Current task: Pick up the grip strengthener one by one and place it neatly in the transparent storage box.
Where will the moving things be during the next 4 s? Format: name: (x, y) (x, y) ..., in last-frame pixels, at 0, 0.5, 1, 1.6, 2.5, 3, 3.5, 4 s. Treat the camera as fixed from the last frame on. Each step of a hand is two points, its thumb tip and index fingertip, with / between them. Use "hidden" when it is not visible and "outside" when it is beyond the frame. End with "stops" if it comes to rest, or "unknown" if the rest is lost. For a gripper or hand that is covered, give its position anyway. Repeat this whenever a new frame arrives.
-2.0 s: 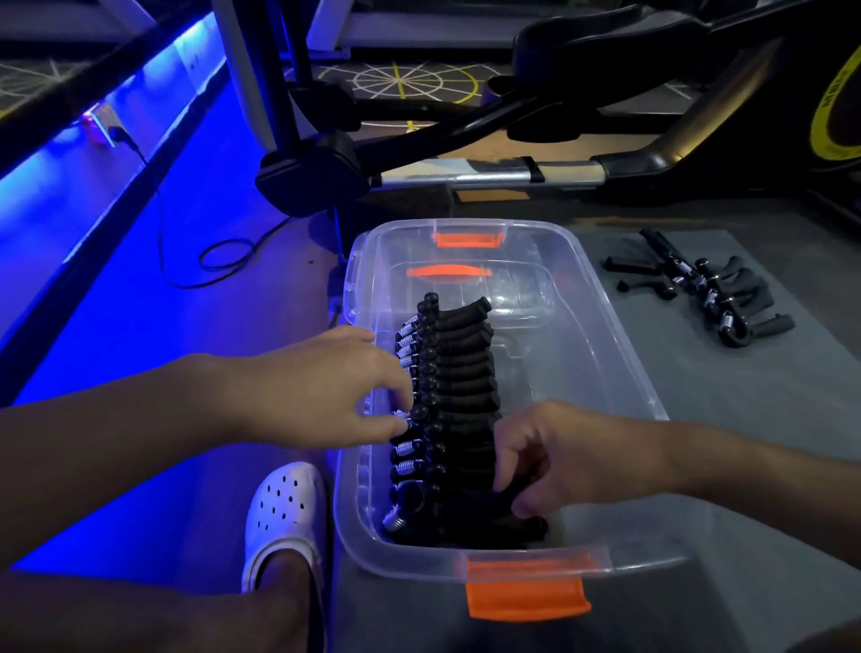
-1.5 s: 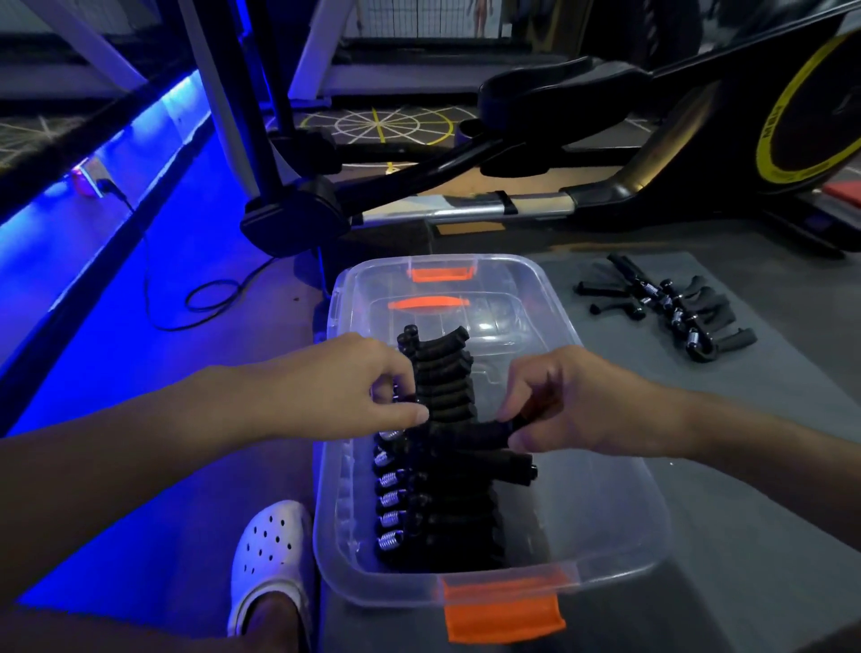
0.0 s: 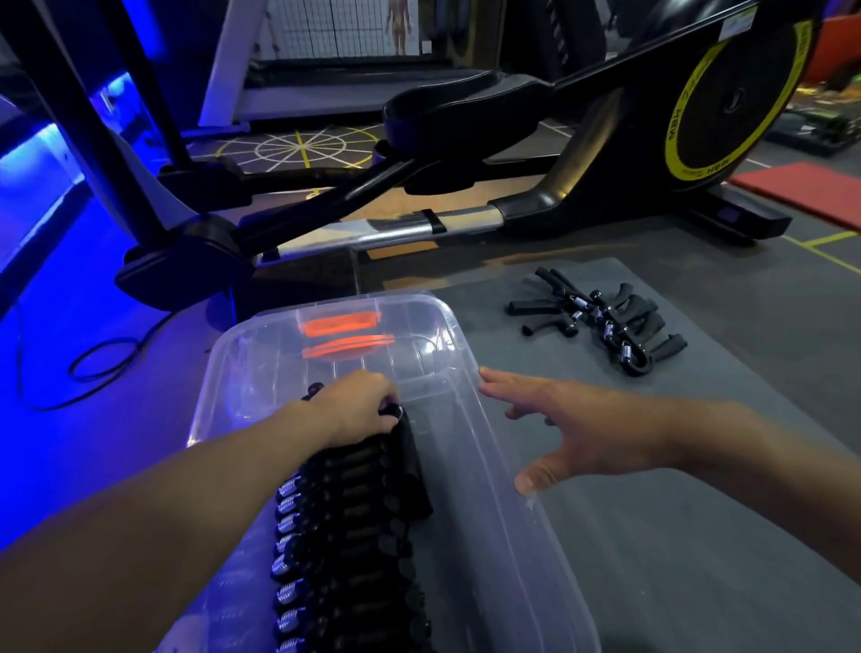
black grip strengthener: (650, 354) (650, 354) (650, 354) (650, 354) (656, 344) (613, 358) (587, 398) (587, 398)
black grip strengthener: (632, 333) (632, 333) (632, 333) (632, 333) (620, 326) (572, 361) (545, 384) (545, 384)
left hand: (392, 418)/(388, 414) (391, 416)/(384, 418) (409, 386)/(413, 377) (526, 376)/(512, 341) (520, 363)/(500, 352) (518, 359)/(497, 358) (506, 339)/(487, 342) (504, 336)/(482, 340)
right hand: (515, 490)/(472, 378) (513, 490)/(473, 378) (514, 488)/(475, 376) (590, 404)/(606, 386) (588, 351)/(614, 315) (556, 379)/(567, 350) (547, 350)/(550, 333) (522, 324)/(547, 289)

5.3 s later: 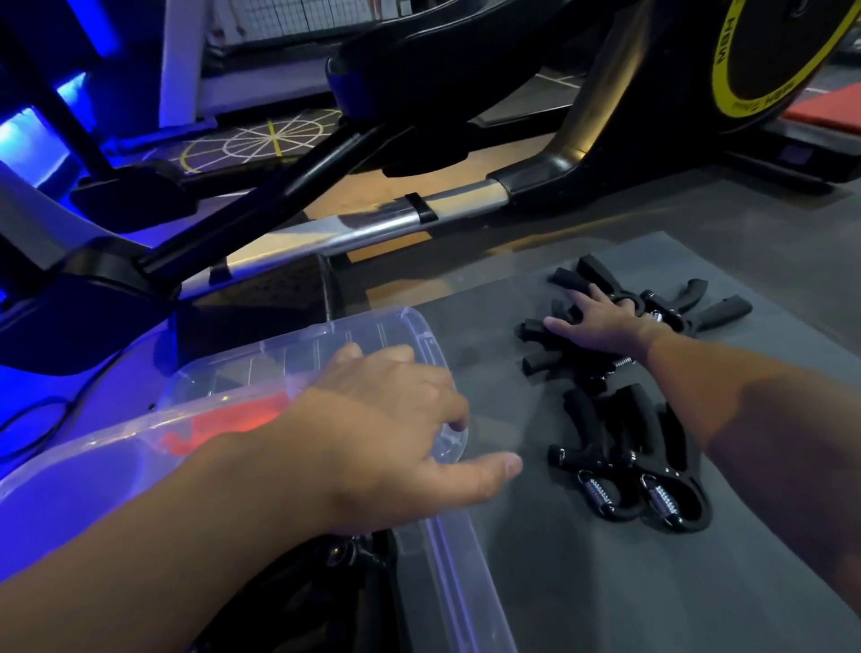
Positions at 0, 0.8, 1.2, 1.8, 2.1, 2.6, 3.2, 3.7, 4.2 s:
black grip strengthener: (662, 469) (662, 469) (662, 469) (662, 469) (662, 469) outside outside outside hidden
black grip strengthener: (565, 350) (554, 433) (587, 595) stops
black grip strengthener: (595, 287) (581, 359) (581, 486) stops
black grip strengthener: (689, 311) (689, 311) (695, 316) (666, 374) (675, 435) (712, 544) stops
left hand: (518, 468)/(472, 425) (522, 461)/(475, 436) (519, 454)/(477, 434) (504, 460)/(479, 440) (554, 622)/(512, 509) outside unknown
right hand: (543, 325)/(566, 301) (550, 416)/(550, 372) (629, 351)/(642, 337) (592, 422)/(604, 400) (604, 496)/(621, 456) outside/(704, 605) outside outside unknown

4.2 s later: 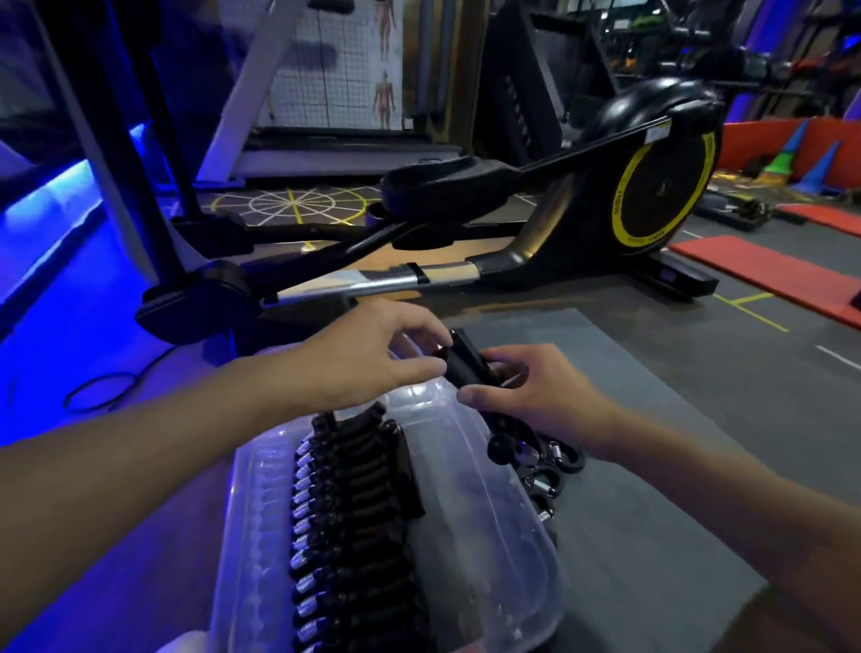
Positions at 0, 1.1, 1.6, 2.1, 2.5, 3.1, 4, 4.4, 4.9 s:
black grip strengthener: (487, 397) (392, 400) (417, 455) (407, 462) (412, 463) (409, 466) (436, 475) stops
left hand: (450, 370)/(457, 342) (371, 391)/(360, 390) (276, 484)/(299, 425) (262, 493)/(291, 426) (262, 496)/(292, 425) (263, 492)/(291, 424) (458, 437)/(449, 397) (523, 481)/(512, 426) (523, 481)/(510, 429)
right hand: (458, 395)/(459, 380) (425, 370)/(432, 370) (416, 425)/(424, 418) (405, 429)/(405, 420) (402, 426)/(394, 411) (413, 477)/(378, 404) (521, 424)/(520, 400) (535, 529)/(536, 486) (525, 551)/(535, 504)

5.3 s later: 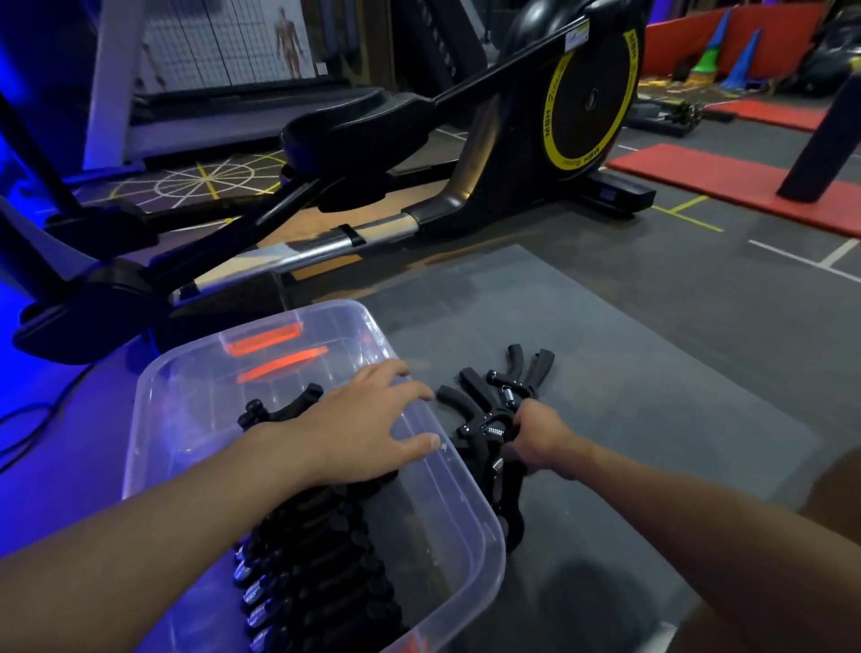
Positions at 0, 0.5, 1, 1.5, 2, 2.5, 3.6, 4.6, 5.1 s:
black grip strengthener: (506, 485) (463, 354) (360, 401) (320, 542) (374, 564) (381, 569) (391, 579) stops
black grip strengthener: (478, 451) (478, 451) (478, 451) hidden hidden hidden hidden (483, 463) (488, 474)
left hand: (445, 437)/(440, 389) (432, 379)/(438, 330) (334, 412)/(351, 382) (334, 502)/(341, 473) (379, 541)/(377, 513) (389, 555)/(380, 525) (409, 517)/(392, 447) (436, 456)/(415, 384) (435, 458)/(416, 385)
right hand: (505, 453)/(512, 439) (487, 312)/(500, 300) (393, 345)/(402, 330) (453, 490)/(398, 388) (468, 511)/(400, 377) (480, 504)/(406, 382) (481, 501)/(412, 385) (479, 501)/(467, 427) (492, 518)/(494, 451)

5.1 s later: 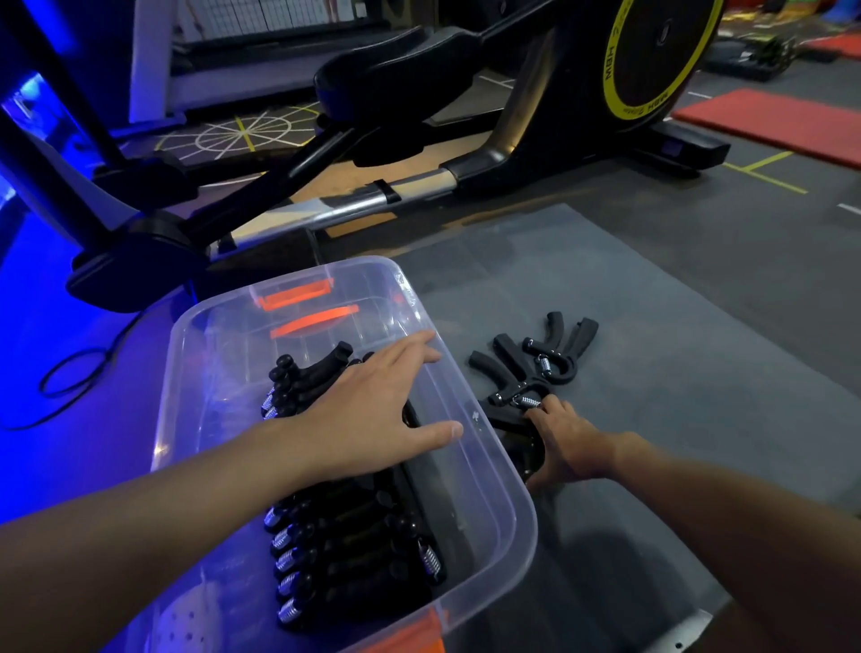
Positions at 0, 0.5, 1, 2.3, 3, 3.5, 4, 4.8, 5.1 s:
black grip strengthener: (518, 444) (532, 385) (489, 300) (400, 450) (429, 508) (438, 510) stops
left hand: (466, 428)/(448, 350) (464, 407)/(448, 350) (473, 362)/(461, 229) (424, 477)/(397, 423) (450, 546)/(427, 482) (442, 543)/(426, 441) (443, 544)/(414, 435) (470, 402)/(444, 317) (463, 403)/(444, 326)
right hand: (521, 490)/(527, 422) (540, 440)/(551, 386) (476, 341)/(477, 340) (488, 464)/(441, 376) (505, 484)/(443, 374) (507, 483)/(447, 377) (505, 482)/(448, 375) (529, 409)/(542, 388) (491, 409)/(516, 378)

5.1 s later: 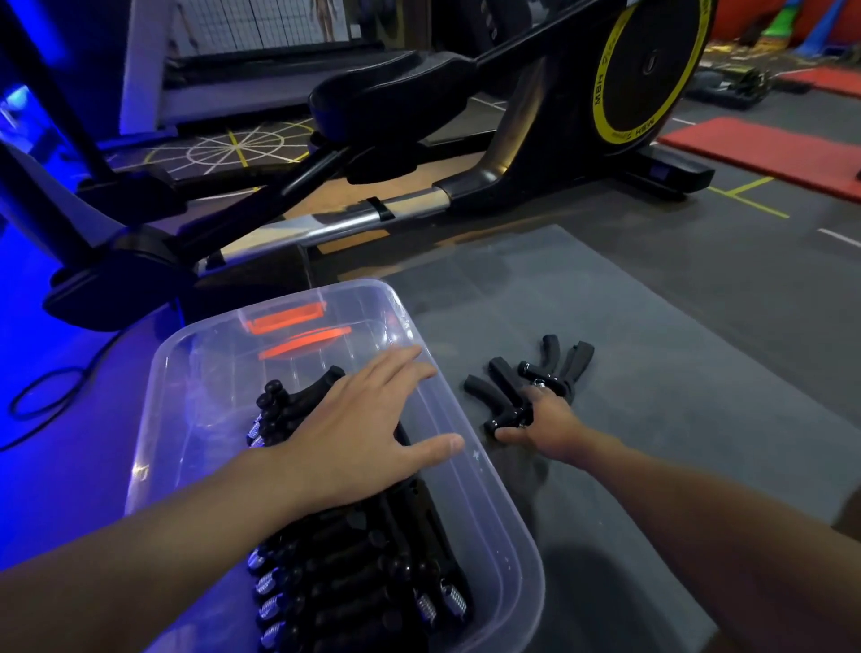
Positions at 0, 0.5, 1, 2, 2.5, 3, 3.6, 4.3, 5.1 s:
black grip strengthener: (503, 400) (498, 394) (517, 333) (229, 429) (214, 370) (249, 426) (289, 426) (294, 427) (304, 424)
left hand: (463, 441)/(442, 357) (457, 450)/(445, 362) (442, 390)/(442, 353) (257, 388)/(250, 370) (225, 362)/(184, 379) (182, 436)/(185, 408) (168, 515)/(184, 402) (170, 517)/(188, 410) (333, 423)/(336, 355)
right hand: (487, 438)/(512, 403) (480, 428)/(508, 404) (496, 372)/(518, 346) (342, 462)/(294, 399) (315, 361)/(326, 359) (321, 389)/(315, 390) (333, 399)/(326, 390) (311, 420)/(328, 385) (401, 337)/(402, 323)

